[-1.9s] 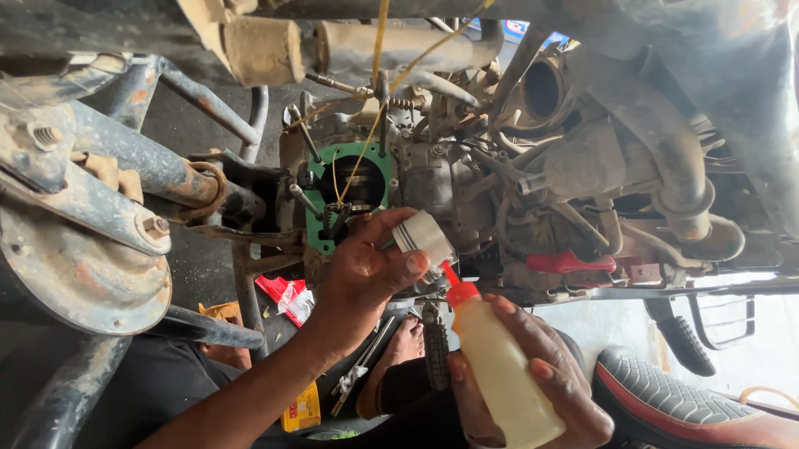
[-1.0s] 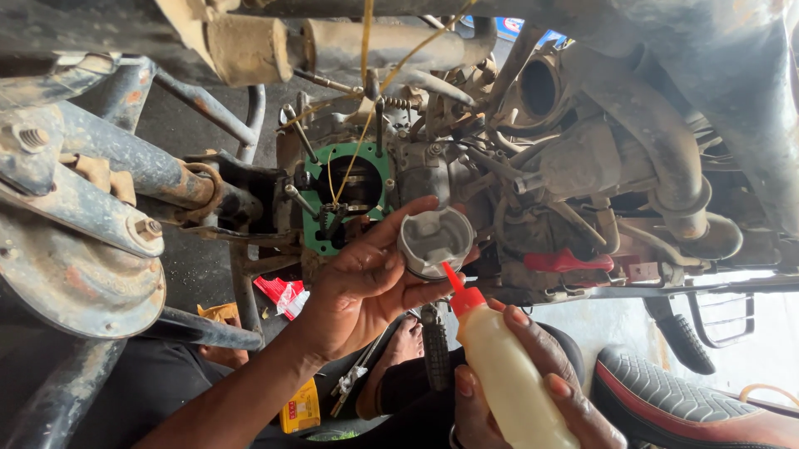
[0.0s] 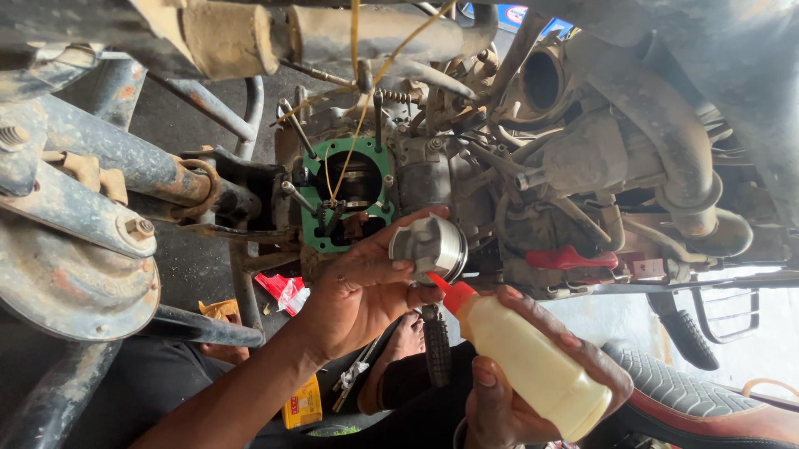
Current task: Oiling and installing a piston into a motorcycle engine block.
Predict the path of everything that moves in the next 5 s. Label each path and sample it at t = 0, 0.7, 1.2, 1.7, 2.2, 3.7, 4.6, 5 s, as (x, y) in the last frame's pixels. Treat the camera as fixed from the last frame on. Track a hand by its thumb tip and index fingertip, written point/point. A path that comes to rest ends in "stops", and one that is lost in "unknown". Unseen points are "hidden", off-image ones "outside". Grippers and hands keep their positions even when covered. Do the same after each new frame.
silver metal piston: (429, 251) (431, 248) (431, 248) (430, 248) (411, 228) (418, 235) (427, 250) (436, 263)
oil squeeze bottle with red nozzle: hidden (535, 352) (536, 353) (522, 360) (507, 362) hidden (564, 333) (601, 358)
left hand: (405, 265)/(440, 212) (409, 271)/(445, 225) (408, 269)/(445, 226) (412, 275)/(438, 206) (401, 263)/(417, 186) (411, 276)/(407, 206) (426, 305)/(418, 211) (444, 324)/(430, 209)

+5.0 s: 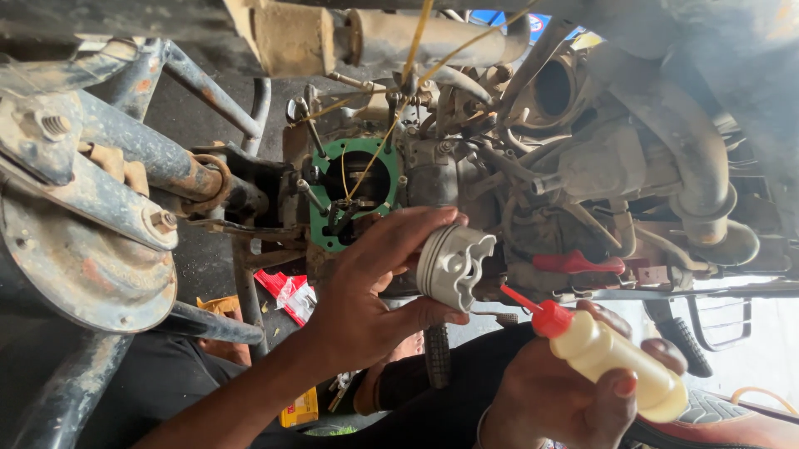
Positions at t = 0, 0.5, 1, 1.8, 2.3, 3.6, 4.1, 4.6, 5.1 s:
silver metal piston: (454, 266) (451, 265) (455, 275) (441, 270) (420, 261) (417, 242) (419, 242) (424, 243) (423, 261)
oil squeeze bottle with red nozzle: (612, 363) (587, 360) (612, 376) (666, 358) (612, 368) hidden hidden hidden (571, 356)
left hand: (461, 326)/(450, 212) (447, 319)/(459, 209) (433, 318)/(459, 220) (444, 319)/(457, 245) (428, 296)/(427, 261) (423, 279)/(437, 268) (429, 277)/(442, 265) (420, 273)/(444, 259) (436, 299)/(438, 241)
right hand: (634, 379)/(655, 346) (592, 374)/(633, 354) (634, 399)/(648, 360) (682, 386)/(731, 314) (597, 373)/(666, 344) unknown

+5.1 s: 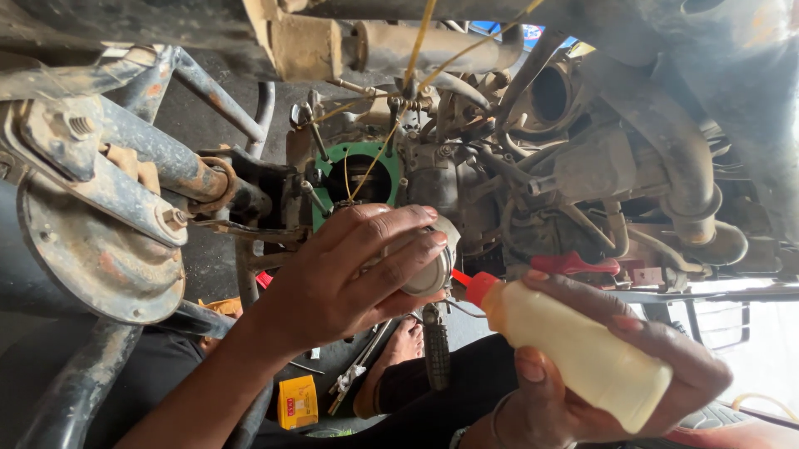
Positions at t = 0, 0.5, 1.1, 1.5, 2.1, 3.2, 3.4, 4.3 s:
silver metal piston: (427, 259) (406, 276) (400, 280) (396, 287) (388, 300) (375, 292) (372, 288) (378, 281)
oil squeeze bottle with red nozzle: (571, 349) (576, 355) (566, 361) (570, 373) (558, 365) (523, 284) (528, 288) (535, 288)
left hand: (439, 297)/(441, 238) (414, 335)/(436, 241) (414, 339)/(432, 247) (407, 305)/(420, 249) (396, 248)/(378, 305) (377, 219)/(355, 291) (371, 216)/(353, 286) (383, 227)/(368, 276)
right hand: (536, 336)/(642, 326) (546, 341)/(640, 330) (537, 354)/(628, 337) (560, 415)/(538, 346) (539, 368)/(627, 329) (527, 295)/(564, 250) (528, 293)/(573, 244) (538, 298)/(592, 249)

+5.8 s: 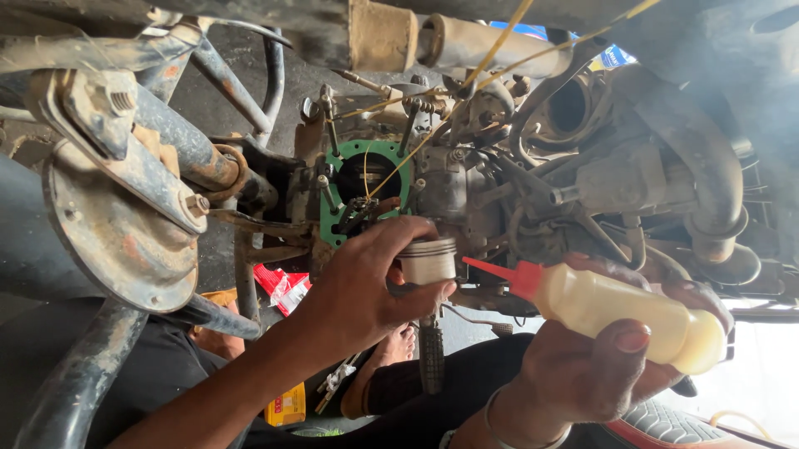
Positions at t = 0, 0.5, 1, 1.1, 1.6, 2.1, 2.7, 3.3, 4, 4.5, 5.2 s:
silver metal piston: (429, 261) (435, 273) stops
oil squeeze bottle with red nozzle: (621, 317) (595, 318) (588, 311) (588, 311) (589, 315) (583, 313) (594, 319) (612, 325) (622, 334) (618, 333) (615, 332)
left hand: (451, 295)/(430, 235) (455, 311)/(440, 247) (453, 309)/(440, 249) (454, 309)/(439, 247) (452, 306)/(438, 245) (452, 306)/(438, 246) (454, 308)/(438, 245) (453, 308)/(443, 250) stops
right hand: (640, 328)/(688, 291) (598, 316)/(660, 285) (589, 315)/(651, 289) (589, 311)/(651, 289) (591, 316)/(651, 292) (582, 317)/(645, 295) (600, 315)/(659, 295) (618, 321)/(675, 300) (630, 332)/(686, 312) (622, 332)/(682, 310) (618, 330)/(678, 311)

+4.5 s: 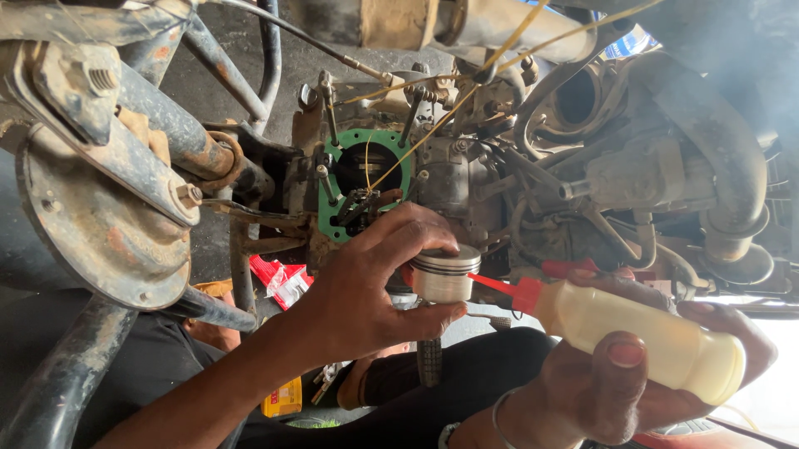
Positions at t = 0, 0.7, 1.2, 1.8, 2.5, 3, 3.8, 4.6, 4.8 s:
oil squeeze bottle with red nozzle: (633, 338) (629, 336) (629, 336) (630, 338) (645, 335) (626, 333) (607, 327) (586, 324) (580, 322)
left hand: (459, 315)/(452, 247) (459, 314)/(452, 248) (458, 316)/(451, 249) (458, 314)/(450, 248) (454, 298)/(450, 248) (459, 310)/(450, 248) (458, 314)/(450, 251) (452, 312)/(448, 253) (449, 311)/(445, 251)
right hand: (638, 337)/(700, 316) (634, 335)/(696, 316) (634, 335)/(701, 315) (644, 338)/(702, 312) (674, 338)/(699, 301) (631, 331)/(690, 309) (604, 324)/(670, 306) (583, 317)/(657, 300) (574, 316)/(649, 303)

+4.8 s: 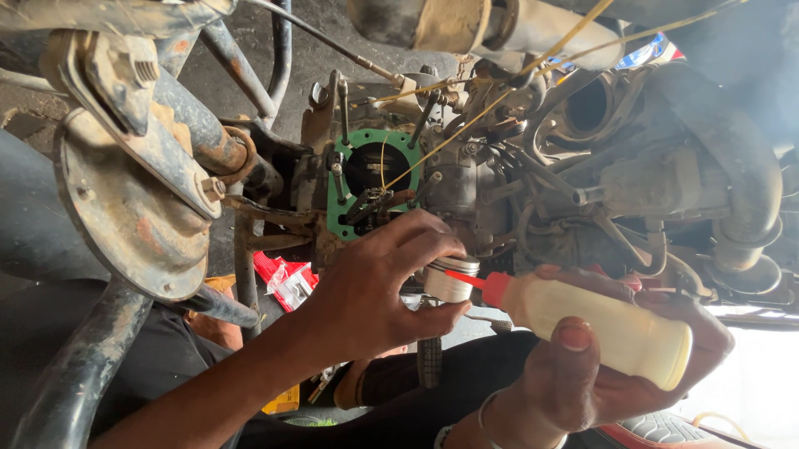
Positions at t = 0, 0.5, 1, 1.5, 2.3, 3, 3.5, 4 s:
silver metal piston: (449, 278) (450, 278) (449, 278) (452, 275) (432, 282) (438, 269) (438, 249) (438, 250)
oil squeeze bottle with red nozzle: (592, 326) (582, 324) (615, 336) (635, 335) (674, 339) (654, 333) (631, 328) (613, 323)
left hand: (459, 312)/(457, 252) (458, 311)/(457, 251) (461, 311)/(456, 251) (465, 313)/(459, 254) (465, 283)/(436, 263) (441, 237)/(446, 276) (429, 224)/(453, 262) (432, 227)/(451, 265)
right hand: (589, 319)/(659, 309) (578, 318)/(658, 309) (622, 341)/(679, 312) (648, 338)/(701, 313) (649, 293)/(701, 353) (678, 338)/(721, 307) (650, 325)/(696, 304) (627, 317)/(673, 292)

